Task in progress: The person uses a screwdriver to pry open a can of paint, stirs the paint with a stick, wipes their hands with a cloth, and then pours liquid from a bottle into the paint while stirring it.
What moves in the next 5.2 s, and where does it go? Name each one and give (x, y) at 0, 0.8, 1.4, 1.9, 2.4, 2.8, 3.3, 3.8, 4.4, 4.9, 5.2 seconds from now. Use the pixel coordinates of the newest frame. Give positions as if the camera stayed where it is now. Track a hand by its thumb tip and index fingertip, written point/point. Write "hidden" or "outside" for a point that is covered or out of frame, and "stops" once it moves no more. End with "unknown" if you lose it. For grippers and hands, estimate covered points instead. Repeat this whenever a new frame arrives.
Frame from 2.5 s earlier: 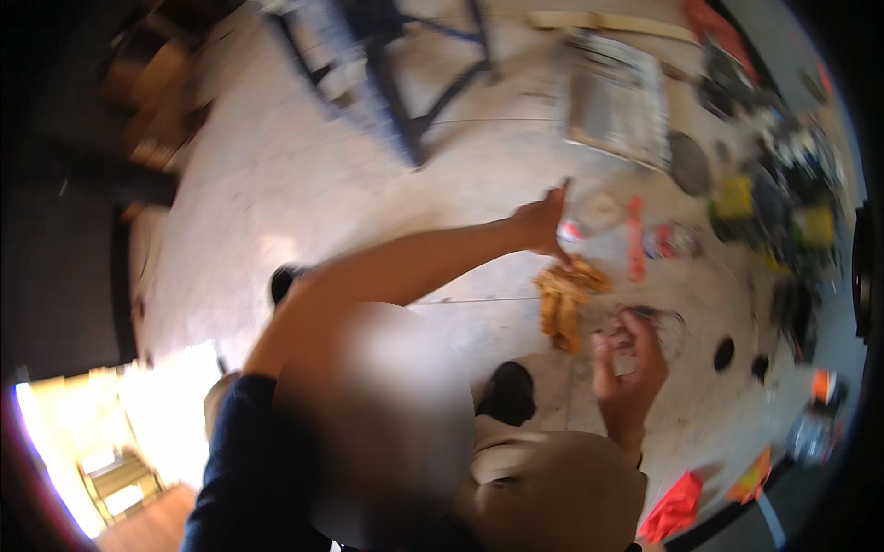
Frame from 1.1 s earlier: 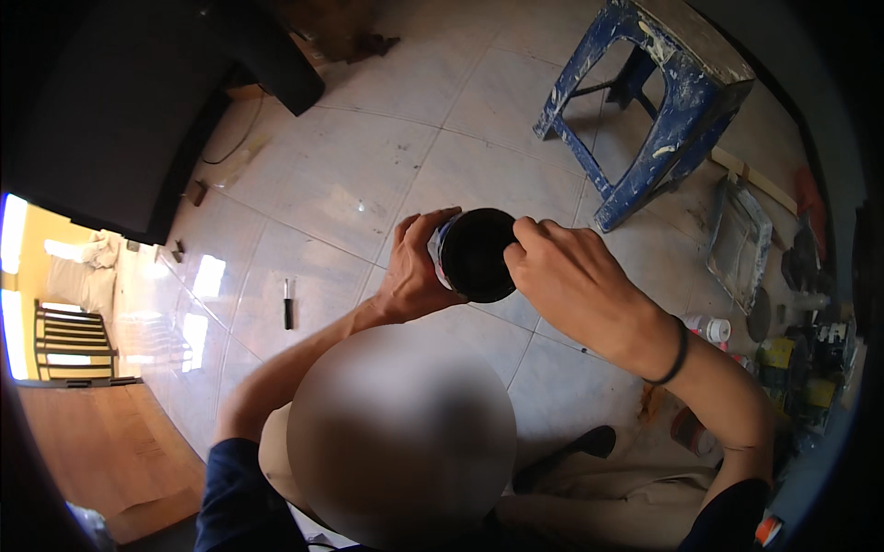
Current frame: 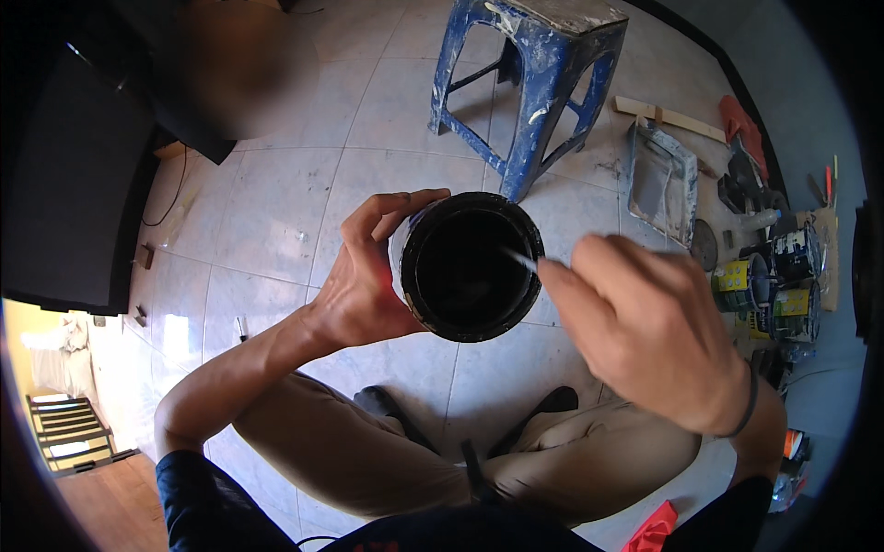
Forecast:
open can of black paint: (470, 266) (495, 269) (486, 255) (477, 251) (505, 256) (513, 259) (513, 255) (480, 271) (471, 244) (513, 270) (472, 238)
thin gray stirring stick: (521, 259) (505, 268) hidden hidden (560, 245) (582, 260) hidden hidden hidden (570, 294) (580, 282)
left hand: (460, 309)/(420, 194) (473, 310)/(457, 197) (472, 303)/(467, 203) (472, 297)/(469, 201) (492, 299)/(481, 197) (496, 296)/(487, 197) (497, 302)/(487, 191) (468, 304)/(468, 208) (469, 306)/(460, 196) (490, 311)/(484, 205) (468, 302)/(421, 175)
right hand: (574, 303)/(563, 276) (547, 290)/(536, 263) (572, 289)/(584, 283) (575, 278)/(581, 273) (588, 278)/(600, 279) (589, 276)/(605, 277) (572, 324)/(581, 321) (583, 274)/(588, 274) (592, 301)/(605, 299) (594, 319)/(619, 311) (601, 273)/(625, 262)

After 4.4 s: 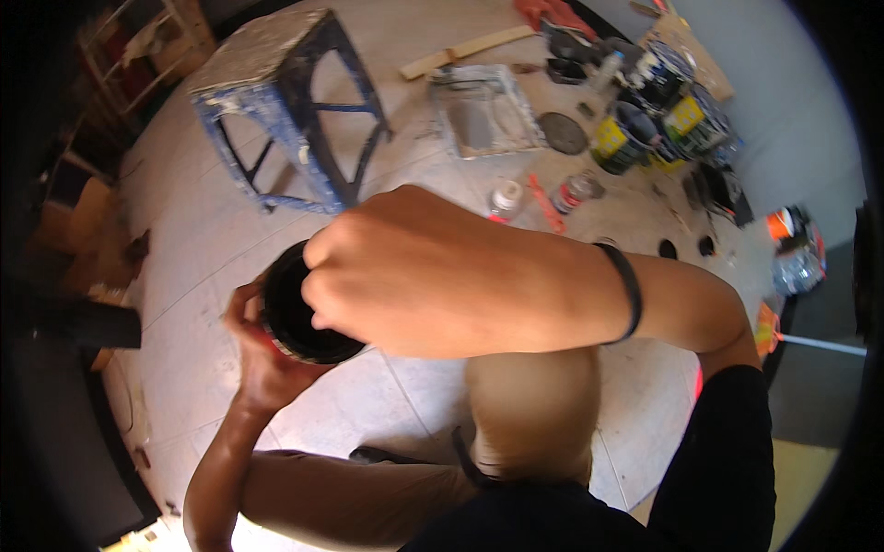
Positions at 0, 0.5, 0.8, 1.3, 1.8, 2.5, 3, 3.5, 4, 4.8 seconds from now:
open can of black paint: (297, 306) (319, 311) (286, 305) (323, 294) (307, 296) (322, 286) (384, 274) (429, 303) (432, 299) (446, 290)
thin gray stirring stick: hidden (324, 318) (333, 300) (348, 271) (308, 254) (349, 285) (390, 244) (446, 295) (450, 280) (459, 292)
left hand: (341, 350)/(254, 282) (344, 348)/(247, 288) (326, 351)/(216, 288) (344, 334)/(249, 274) (336, 332)/(232, 289) (351, 335)/(252, 274) (401, 312)/(331, 255) (433, 321)/(400, 281) (431, 315)/(406, 276) (436, 305)/(423, 260)
right hand: (368, 302)/(378, 292) (365, 322)/(367, 305) (336, 283)/(346, 259) (380, 283)/(398, 268) (368, 266)/(360, 241) (372, 290)/(374, 272) (412, 251)/(423, 247) (461, 295)/(461, 293) (466, 288)/(463, 285) (472, 285)/(475, 286)

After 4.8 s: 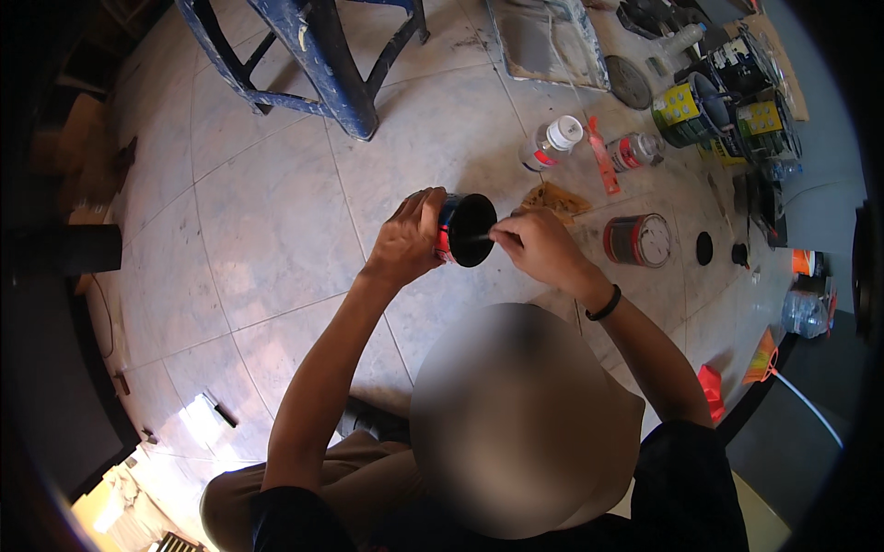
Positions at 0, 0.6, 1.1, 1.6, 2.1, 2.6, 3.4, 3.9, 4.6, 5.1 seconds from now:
thin gray stirring stick: (481, 237) (486, 219) (477, 230) (479, 234) (495, 217) (490, 209) (479, 228) (491, 235) (479, 239) (480, 222)

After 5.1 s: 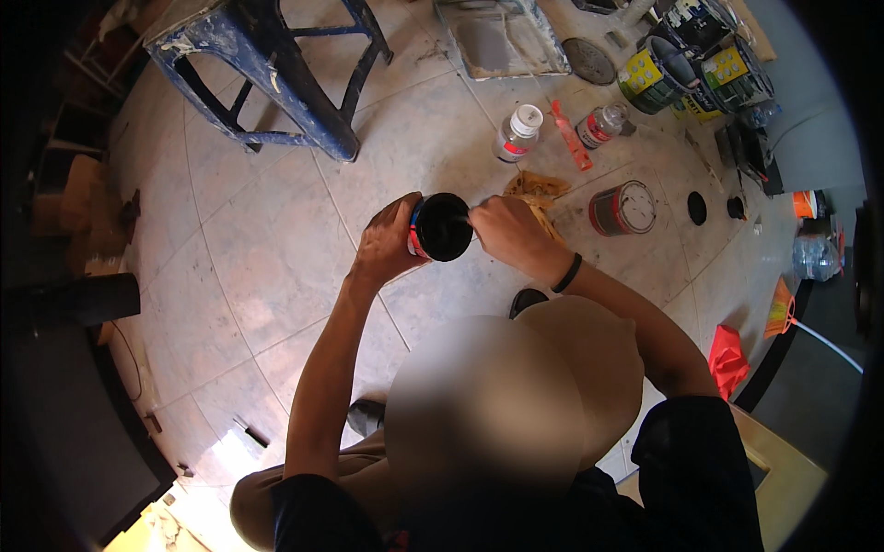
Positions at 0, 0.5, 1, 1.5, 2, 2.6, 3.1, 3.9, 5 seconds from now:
open can of black paint: (439, 228) (445, 226) (444, 223) (446, 225) (448, 222) (435, 229) (427, 220) (445, 215) (452, 208)
thin gray stirring stick: (464, 218) (463, 219) (461, 235) (460, 216) (459, 196) (444, 212) (431, 225) (456, 227) (480, 218)
left hand: (431, 252)/(421, 194) (431, 253)/(426, 196) (430, 253)/(422, 195) (433, 253)/(426, 194) (433, 253)/(425, 196) (427, 256)/(415, 197) (429, 251)/(410, 192) (435, 234)/(428, 184) (450, 218)/(439, 175)
right hand: (471, 228)/(481, 230) (475, 221)/(479, 221) (472, 227)/(479, 229) (479, 226)/(484, 228) (468, 207)/(474, 210) (462, 251)/(466, 254) (448, 223)/(454, 225) (476, 214)/(481, 215) (495, 205)/(503, 204)

